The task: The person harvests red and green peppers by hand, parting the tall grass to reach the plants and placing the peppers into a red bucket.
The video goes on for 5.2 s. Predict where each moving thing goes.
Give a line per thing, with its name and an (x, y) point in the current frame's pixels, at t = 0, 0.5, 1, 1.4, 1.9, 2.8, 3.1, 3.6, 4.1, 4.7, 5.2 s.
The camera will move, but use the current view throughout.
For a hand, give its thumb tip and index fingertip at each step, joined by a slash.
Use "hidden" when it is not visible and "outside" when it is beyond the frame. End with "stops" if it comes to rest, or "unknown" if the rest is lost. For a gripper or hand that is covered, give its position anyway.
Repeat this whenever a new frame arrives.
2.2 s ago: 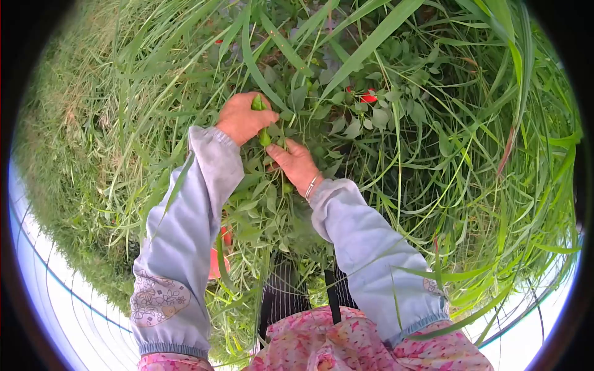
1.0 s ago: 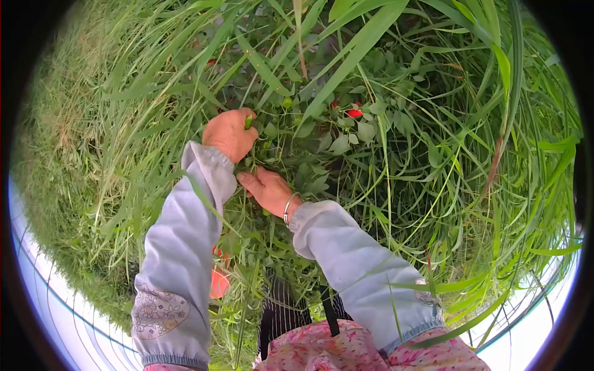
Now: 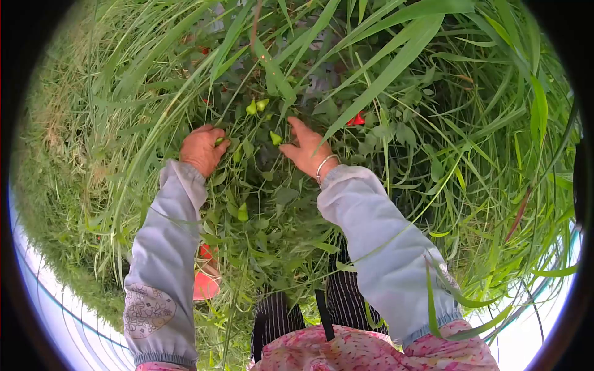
handful of green peppers: (219, 141) (207, 131) (210, 135) (209, 140) (214, 142) hidden hidden (184, 124) hidden hidden hidden
small bunch of green peppers: hidden hidden hidden hidden hidden hidden hidden (291, 93) (294, 90) (312, 105) (344, 134)
left hand: (226, 143)/(221, 135) (217, 134)/(212, 129) (220, 137)/(214, 133) (218, 138)/(215, 134) (218, 140)/(214, 136) (223, 155)/(221, 145) (203, 133)/(200, 120) (189, 128)/(179, 115) (197, 111)/(194, 106) (187, 115)/(188, 110) (148, 117)/(156, 108)
right hand: (285, 148)/(292, 121) (289, 149)/(290, 118) (309, 105)/(310, 104) (303, 94)/(302, 92) (290, 90)/(286, 83) (257, 60)/(257, 54) (251, 54)/(250, 51) (278, 68)/(272, 66) (271, 75)/(269, 71) (283, 62)/(282, 59) (350, 115)/(345, 106)

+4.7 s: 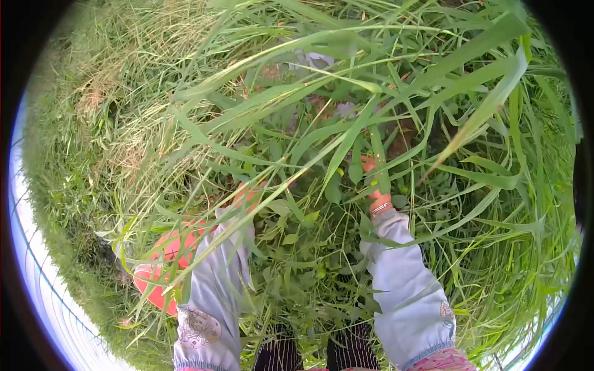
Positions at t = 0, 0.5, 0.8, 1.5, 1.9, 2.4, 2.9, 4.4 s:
small bunch of green peppers: (380, 218) (407, 258) (405, 327) outside outside outside hidden hidden
left hand: (266, 178)/(264, 170) (245, 177)/(250, 168) (205, 225)/(214, 212) outside unknown
right hand: (362, 165)/(360, 159) (416, 249)/(413, 240) (417, 317)/(410, 300) outside outside outside unknown

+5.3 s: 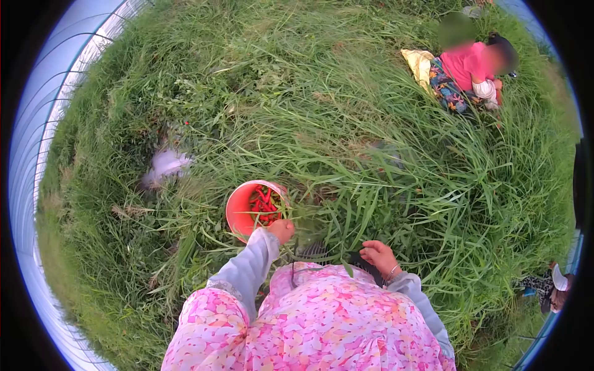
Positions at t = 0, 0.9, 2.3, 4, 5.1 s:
left hand: (291, 229)/(290, 231) (293, 224)/(290, 226) (298, 232)/(294, 239) (316, 216)/(311, 219) (414, 167)/(413, 150)
right hand: (367, 250)/(364, 245) (367, 251)/(365, 247) (365, 259)/(365, 254) (368, 263)/(368, 259) (415, 197)/(415, 190)

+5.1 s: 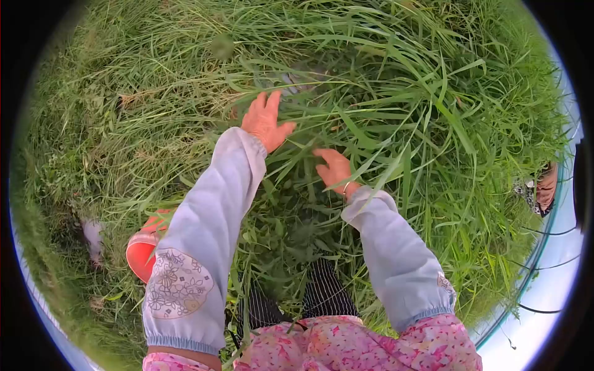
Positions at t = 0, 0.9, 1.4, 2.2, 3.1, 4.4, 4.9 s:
left hand: (289, 125)/(276, 93) (338, 233)/(339, 219) (310, 235)/(309, 222) (282, 216)/(288, 204) (270, 210)/(276, 199) (309, 199)/(313, 195) (313, 209)/(314, 201)
right hand: (319, 167)/(316, 153) (314, 191)/(317, 188) (346, 225)/(338, 212) (338, 216)/(334, 216) (326, 209)/(322, 205) (335, 214)/(332, 204) (332, 223)/(331, 212)

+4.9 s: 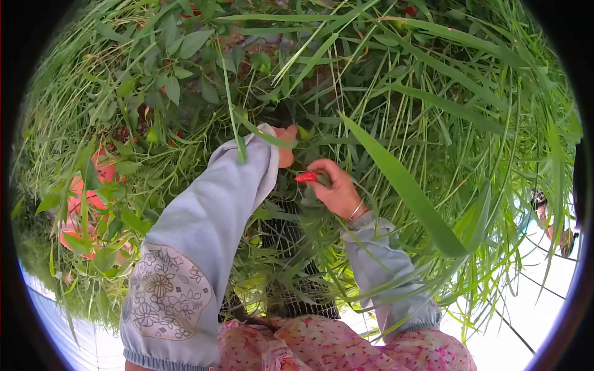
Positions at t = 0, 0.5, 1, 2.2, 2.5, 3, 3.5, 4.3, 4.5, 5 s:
small red pepper: (306, 177) (348, 189) (391, 183) (354, 167) (340, 161) (398, 225) hidden hidden hidden hidden
small green pepper: (303, 134) (303, 134) (303, 134) (305, 131) (329, 150) (412, 213) (301, 163) (305, 155) (306, 153) (308, 148)
left hand: (281, 148)/(283, 133) (251, 179)/(260, 170) (246, 178)/(256, 166) (245, 201)/(249, 190) (250, 200)/(257, 190) (243, 206)/(251, 197) (248, 209)/(259, 198) (254, 209)/(262, 195) (250, 208)/(258, 196) (260, 201)/(278, 179)
right hand: (311, 184)/(310, 166) (340, 197)/(329, 183) (388, 184)/(391, 171) (303, 136)/(308, 134) (336, 143)/(332, 141) (423, 208)/(411, 208) (290, 147)/(285, 144) (297, 174)/(303, 161) (291, 170)/(297, 167) (300, 132)/(294, 128)

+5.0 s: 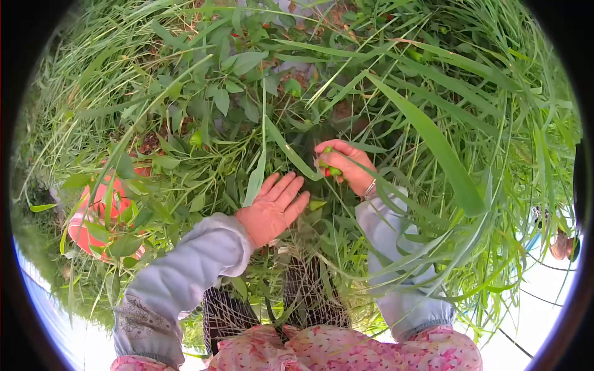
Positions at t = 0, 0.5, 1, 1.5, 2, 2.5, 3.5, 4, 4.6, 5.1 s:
small green pepper: (332, 169) (302, 178) hidden hidden hidden hidden hidden hidden hidden hidden
tall grass stalk with long blades: (265, 116) (265, 116) (265, 116) (265, 116) (265, 116) (265, 116) (291, 38) (305, 101) (304, 121) hidden
left hand: (285, 215)/(303, 196) (205, 147)/(208, 127) (207, 146)/(216, 117) (258, 155)/(261, 142) (262, 167)/(268, 147) (257, 177)/(273, 155) (292, 69)/(327, 48) (299, 103)/(313, 100) (274, 146)/(275, 141) (293, 206)/(300, 178)
right hand: (325, 154)/(319, 150) (299, 184)/(295, 176) (259, 203)/(244, 175) (259, 206)/(257, 190) (275, 189)/(271, 170) (316, 106)/(313, 102) (311, 127)/(315, 118) (292, 162)/(294, 149) (264, 185)/(268, 168) (281, 173)/(285, 164)

